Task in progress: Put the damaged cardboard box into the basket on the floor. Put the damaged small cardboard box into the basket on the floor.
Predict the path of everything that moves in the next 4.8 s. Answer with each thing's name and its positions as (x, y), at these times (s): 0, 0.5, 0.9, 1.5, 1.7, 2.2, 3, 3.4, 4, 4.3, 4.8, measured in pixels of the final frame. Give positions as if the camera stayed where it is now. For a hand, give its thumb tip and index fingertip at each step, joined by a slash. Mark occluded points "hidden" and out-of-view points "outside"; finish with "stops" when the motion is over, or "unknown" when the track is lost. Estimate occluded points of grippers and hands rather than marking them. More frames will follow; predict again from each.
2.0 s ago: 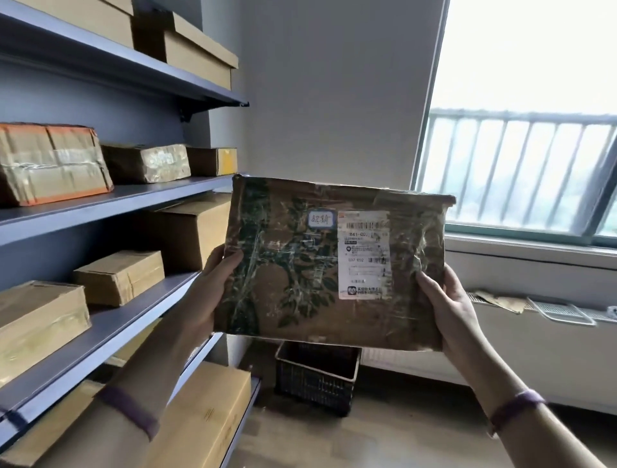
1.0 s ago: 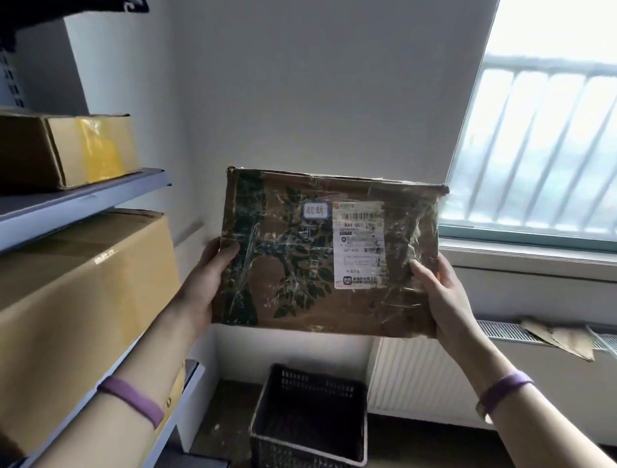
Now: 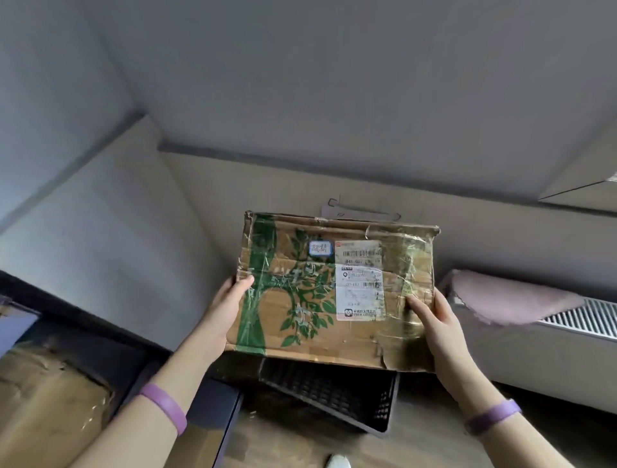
cardboard box with green tree print: (335, 291) (330, 329) (331, 348) (322, 350) (323, 353) (322, 348) (312, 347) (312, 347) (312, 347) hidden hidden
left hand: (254, 273)/(248, 265) (285, 311)/(280, 310) (295, 331)/(292, 329) (289, 337)/(288, 333) (294, 350)/(291, 339) (305, 352)/(299, 336) (311, 283)/(308, 274) (285, 231)/(282, 224) (76, 192)/(54, 162) outside unknown
right hand: (406, 296)/(406, 283) (374, 340)/(375, 333) (363, 362)/(365, 357) (349, 366)/(352, 359) (349, 367)/(353, 362) (343, 359)/(353, 357) (315, 286)/(327, 280) (300, 225)/(309, 215) (97, 193)/(92, 154) outside unknown

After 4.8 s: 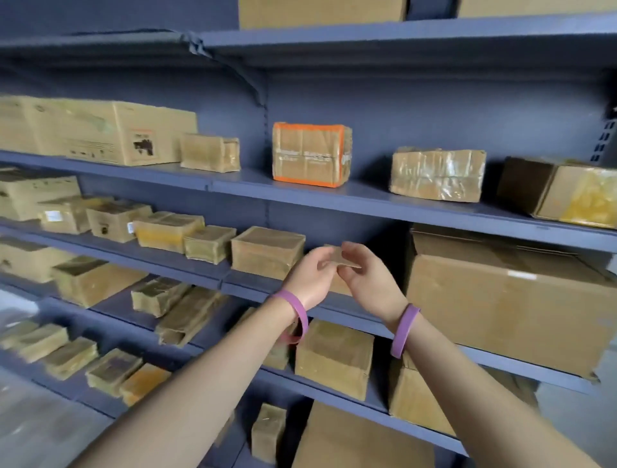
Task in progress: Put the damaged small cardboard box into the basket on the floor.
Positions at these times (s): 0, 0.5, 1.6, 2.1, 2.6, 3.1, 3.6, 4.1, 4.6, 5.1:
left hand: (331, 262)/(335, 248) (42, 251)/(49, 234) outside outside outside outside outside outside outside outside
right hand: (339, 267)/(342, 246) (63, 248)/(75, 226) outside outside outside outside outside outside outside outside

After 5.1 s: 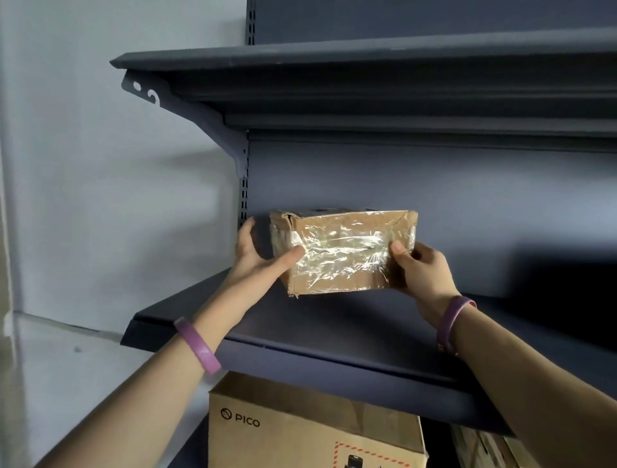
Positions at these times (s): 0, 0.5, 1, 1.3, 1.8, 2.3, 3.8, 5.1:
small crumpled taped cardboard box: (343, 251) (317, 237) (327, 250) (339, 244) (305, 239) (334, 247) (290, 249) (323, 234)
left hand: (307, 248)/(259, 211) (271, 241)/(272, 228) (268, 236)/(250, 229) (310, 258)/(303, 236) (286, 243)/(282, 241) (274, 231)/(260, 225) (222, 230)/(231, 228) (270, 222)/(258, 240)
right hand: (390, 242)/(385, 247) (393, 227)/(380, 237) (375, 238)/(371, 250) (360, 240)/(386, 239) (375, 235)/(373, 236) (382, 238)/(395, 241) (344, 282)/(363, 227) (376, 256)/(372, 219)

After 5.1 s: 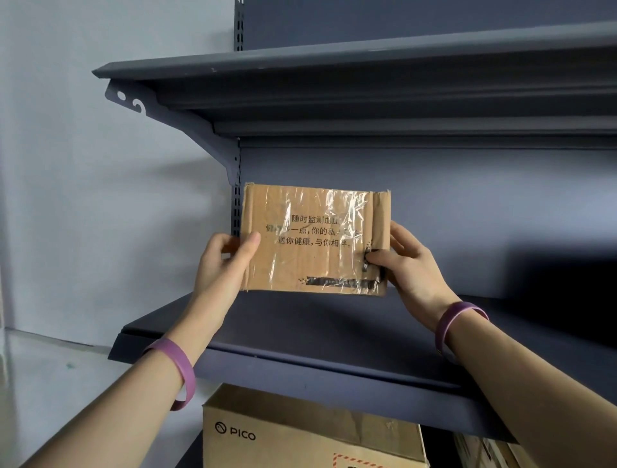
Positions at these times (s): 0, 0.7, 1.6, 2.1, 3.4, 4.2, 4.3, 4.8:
small crumpled taped cardboard box: (316, 239) (317, 229) (320, 247) (325, 234) (592, 237) hidden hidden hidden
left hand: (260, 228)/(249, 247) (273, 252)/(261, 244) (269, 266)/(265, 251) (264, 270)/(270, 249) (432, 225)/(502, 235) unknown
right hand: (369, 260)/(364, 222) (380, 230)/(385, 234) (391, 227)/(386, 236) (380, 250)/(395, 218) outside unknown

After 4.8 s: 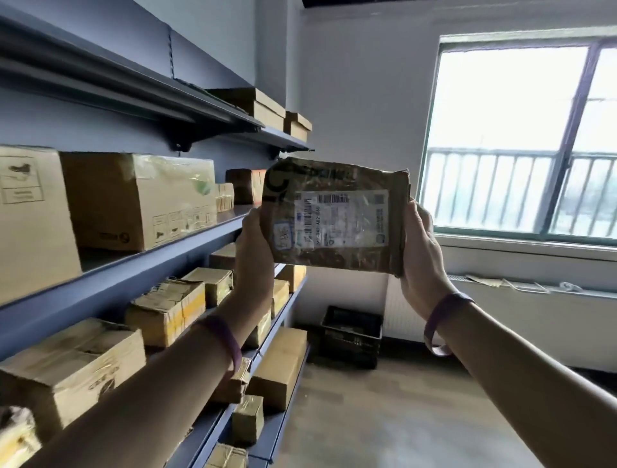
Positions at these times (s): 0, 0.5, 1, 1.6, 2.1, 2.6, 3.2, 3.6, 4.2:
small crumpled taped cardboard box: (335, 218) (365, 215) (374, 202) (364, 207) (356, 225) (350, 258) (343, 310) (342, 319) (341, 317)
left hand: (256, 208)/(286, 219) (323, 210)/(341, 219) (343, 200)/(354, 204) (342, 204)/(350, 209) (339, 222)/(340, 227) (337, 256)/(342, 257) (332, 306)/(334, 307) (333, 316)/(331, 319) (333, 313)/(328, 314)
right hand: (407, 201)/(395, 201) (408, 208)/(402, 206) (399, 194)/(397, 197) (380, 200)/(381, 203) (370, 220)/(369, 223) (362, 257)/(362, 259) (353, 309)/(354, 312) (349, 316)/(352, 319) (348, 315)/(352, 320)

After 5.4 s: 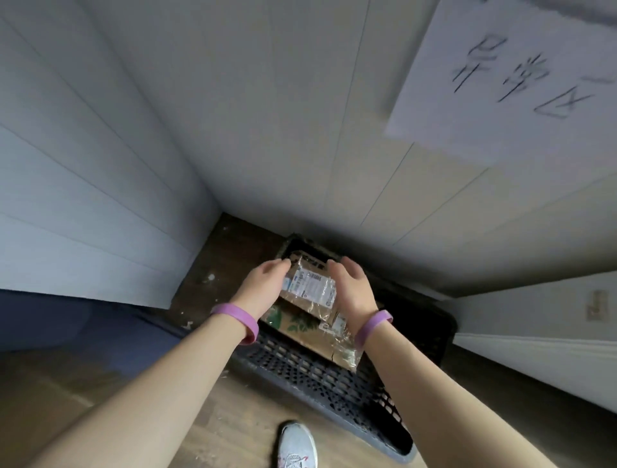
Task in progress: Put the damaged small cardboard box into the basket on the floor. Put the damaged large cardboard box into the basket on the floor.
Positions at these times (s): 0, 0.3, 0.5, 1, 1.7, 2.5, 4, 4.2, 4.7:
left hand: (288, 258)/(292, 261) (219, 145)/(231, 164) unknown
right hand: (329, 260)/(342, 255) (300, 205)/(315, 200) unknown

